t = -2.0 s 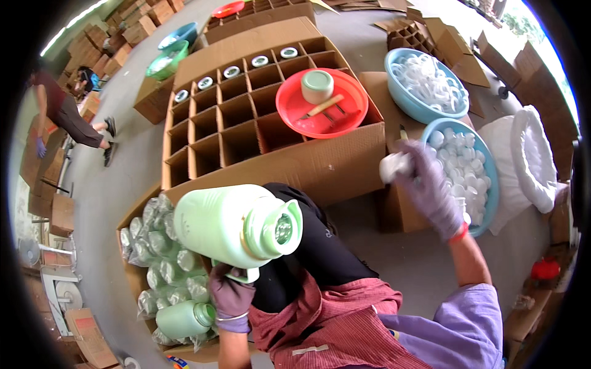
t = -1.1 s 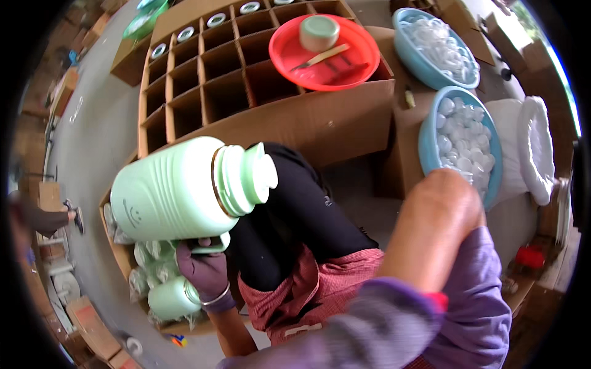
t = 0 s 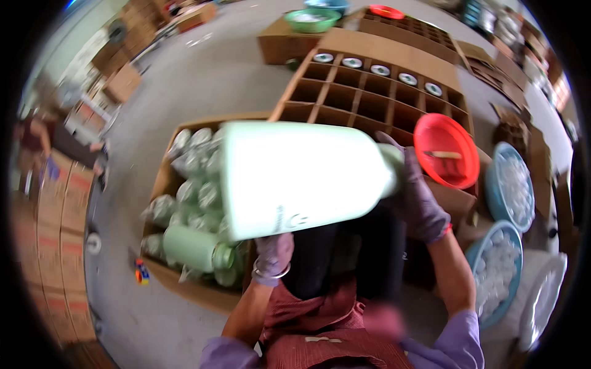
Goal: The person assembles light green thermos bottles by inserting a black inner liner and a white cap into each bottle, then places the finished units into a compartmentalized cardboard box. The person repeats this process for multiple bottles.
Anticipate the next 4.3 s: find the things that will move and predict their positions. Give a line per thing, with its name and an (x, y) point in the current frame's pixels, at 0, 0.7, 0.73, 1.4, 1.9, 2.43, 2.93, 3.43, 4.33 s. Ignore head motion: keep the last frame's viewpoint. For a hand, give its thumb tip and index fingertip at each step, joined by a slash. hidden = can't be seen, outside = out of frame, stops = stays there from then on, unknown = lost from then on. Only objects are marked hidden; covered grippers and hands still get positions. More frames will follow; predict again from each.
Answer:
light green thermos bottle: (300, 178) (364, 249) (360, 254) (344, 283) (344, 283) (344, 283) (344, 283) (287, 283) (164, 215)
light green cup lid: (392, 170) (377, 184) (367, 197) (352, 235) (352, 235) (352, 235) (352, 235) (248, 236) hidden
clear plastic bag: hidden (233, 137) (233, 137) (240, 122) (242, 112) (324, 162) (344, 272) (262, 275) (160, 211)
left hand: (285, 223)/(290, 208) (317, 250)/(337, 246) (312, 259)/(336, 263) (231, 124)/(230, 125) (180, 92)/(182, 88) (284, 194)/(293, 198) (291, 306)/(297, 296) (252, 288)/(255, 272) (174, 224)/(171, 224)
right hand: (404, 149)/(377, 141) (398, 176)/(368, 168) (387, 196)/(361, 174) (355, 196)/(348, 178) (287, 120)/(291, 110) (394, 188)/(400, 179) (371, 333)/(367, 327) (346, 319)/(343, 313) (314, 214)/(305, 204)

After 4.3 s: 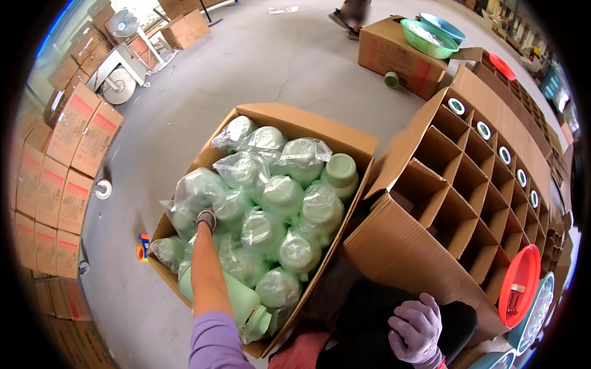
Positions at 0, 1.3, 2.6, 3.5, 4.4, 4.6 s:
light green thermos bottle: (199, 198) (210, 192) (210, 192) hidden hidden hidden
clear plastic bag: (195, 194) (209, 186) (209, 186) hidden hidden hidden
light green thermos bottle: (339, 182) (339, 182) (346, 182) (434, 294) outside outside
light green cup lid: (341, 169) (341, 169) (345, 167) (348, 148) (486, 321) (529, 268)
left hand: (207, 211)/(204, 209) (146, 93)/(126, 88) (348, 178)/(334, 158) (307, 182)/(341, 111) outside/(447, 328) outside/(423, 346)
right hand: (394, 332)/(393, 324) (391, 330)/(392, 321) (386, 329)/(391, 319) (470, 334)/(522, 291) (485, 340)/(504, 317) (526, 274)/(537, 266)

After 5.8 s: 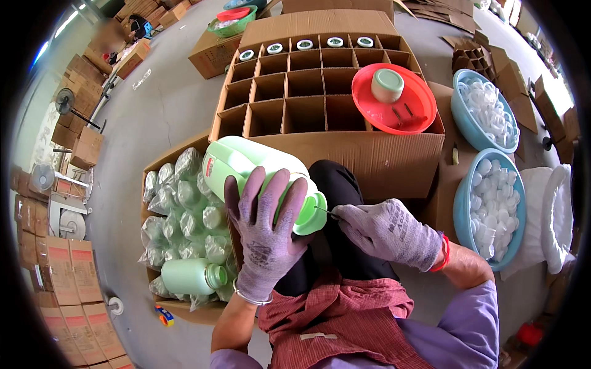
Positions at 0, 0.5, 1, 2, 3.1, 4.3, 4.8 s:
light green thermos bottle: (257, 180) (259, 178) (257, 180) (249, 170) (318, 266) (322, 237) (323, 218)
wooden-handled knife: (340, 218) (353, 265) (318, 274) hidden (380, 106) stops
green thermos base with black center: hidden hidden hidden hidden (310, 229) (322, 90) (322, 90)
left hand: (303, 221)/(304, 183) (301, 219)/(293, 200) (303, 214)/(266, 202) (290, 206)/(252, 180) (262, 221)/(282, 205) (321, 208)/(326, 177) (318, 192)/(320, 167)
right hand: (343, 227)/(342, 216) (322, 246)/(323, 264) (309, 252)/(295, 255) (315, 219)/(323, 217) (339, 239)/(332, 212) (331, 53)/(332, 46) (367, 30)/(369, 21)

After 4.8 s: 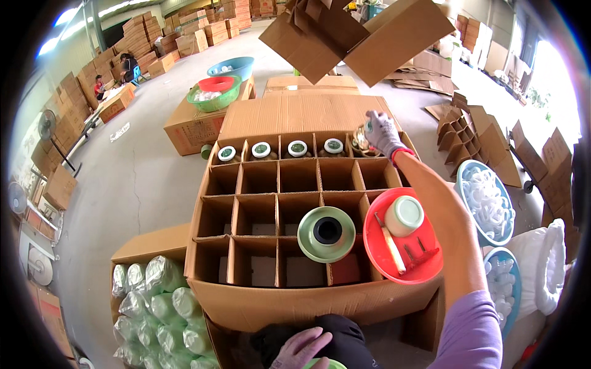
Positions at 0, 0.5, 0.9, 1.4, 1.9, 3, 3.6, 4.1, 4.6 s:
light green thermos bottle: (325, 364) outside outside outside outside outside outside stops
green thermos base with black center: (326, 233) (326, 233) (326, 233) (326, 233) (326, 233) (314, 228) (303, 320) (271, 347) (287, 364)
silver glass thermos liner: (366, 138) (291, 335) outside outside outside outside outside stops
left hand: (327, 361)/(326, 335) (219, 305)/(270, 280) (250, 358)/(252, 322) outside outside outside outside/(306, 352) outside/(270, 357) outside/(284, 362)
right hand: (364, 128)/(367, 115) (322, 340)/(316, 306) outside/(348, 356) outside outside (315, 230)/(293, 211) (304, 341)/(298, 311) outside/(292, 338) (304, 346)/outside

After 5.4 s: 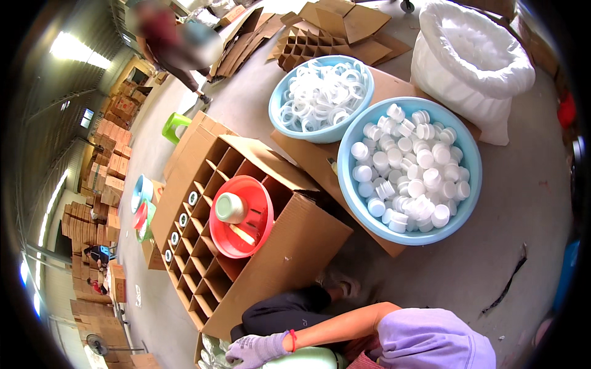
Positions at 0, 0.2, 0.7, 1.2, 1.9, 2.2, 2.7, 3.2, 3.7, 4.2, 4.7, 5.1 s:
light green thermos bottle: (303, 360) (305, 357) (308, 358) (326, 331) (283, 327) (277, 323) (264, 337) (270, 357) (270, 359) (275, 349) (275, 349) (285, 348)
red two-pronged wrench: (256, 226) (256, 226) (256, 226) (256, 226) (256, 226) (256, 226) (256, 226) (256, 226) (256, 226) (273, 211) (249, 337) (260, 345)
green thermos base with black center: (239, 355) (244, 356) (261, 360) (281, 351) (256, 349) (251, 342) (227, 359) outside outside (256, 340) (254, 348) (260, 347)
left hand: (262, 366)/(254, 355) (265, 368)/(258, 359) (261, 367)/(256, 351) (294, 345)/(304, 334) (253, 353)/(242, 337) (251, 349)/(239, 338) (237, 356)/(228, 346) (236, 360)/(243, 355) (234, 364)/(236, 358) (245, 364)/(244, 358) (234, 353)/(245, 350) (249, 362)/(242, 355)
right hand: outside/(238, 363) outside/(239, 360) (278, 365)/(258, 350) (321, 354)/(321, 319) (251, 319)/(236, 304) (244, 307)/(238, 295) (244, 341)/(216, 317) outside outside/(226, 366) (276, 211)/(269, 207) (252, 341)/(245, 343) (263, 350)/(251, 347)

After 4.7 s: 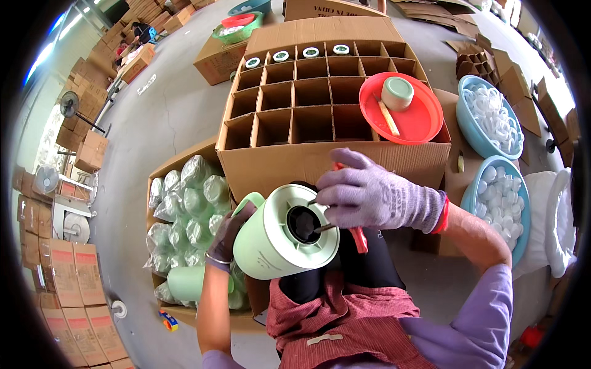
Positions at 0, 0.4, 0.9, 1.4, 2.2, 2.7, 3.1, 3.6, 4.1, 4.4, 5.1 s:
light green thermos bottle: (277, 238) (290, 245) (289, 270) (246, 223) (267, 200) (253, 176) (258, 172) (341, 255) (343, 276) stops
light green cup lid: (397, 93) (397, 93) (397, 93) (397, 93) (397, 93) (396, 100) (321, 160) (326, 202) (321, 231) stops
red two-pronged wrench: (349, 212) (344, 231) (422, 123) (422, 132) stops
green thermos base with black center: (303, 225) (322, 229) (320, 243) (220, 188) hidden hidden hidden hidden hidden hidden hidden
white stopper cap: hidden hidden hidden (486, 199) (336, 199) (313, 159) hidden hidden hidden hidden hidden
clear plastic bag: (195, 172) (195, 172) (195, 172) (195, 172) (195, 172) (195, 172) (195, 172) (195, 172) (195, 172) (189, 181) (213, 144)
left hand: (255, 210)/(262, 216) (260, 234)/(263, 220) (257, 249)/(265, 220) (236, 255)/(235, 242) (268, 248)/(273, 239) (250, 223)/(255, 210) (259, 220)/(263, 205) (293, 276)/(298, 257) (198, 181)/(183, 180) (193, 183)/(187, 184) (161, 175)/(144, 173)
right hand: (344, 219)/(337, 216) (337, 238)/(331, 225) (418, 127)/(419, 120) (479, 197)/(480, 197) (328, 219)/(340, 168) (379, 106)/(388, 76) (326, 179)/(320, 128) (326, 207)/(299, 185) (312, 193)/(303, 177) (316, 188)/(307, 175) (249, 129)/(256, 122)

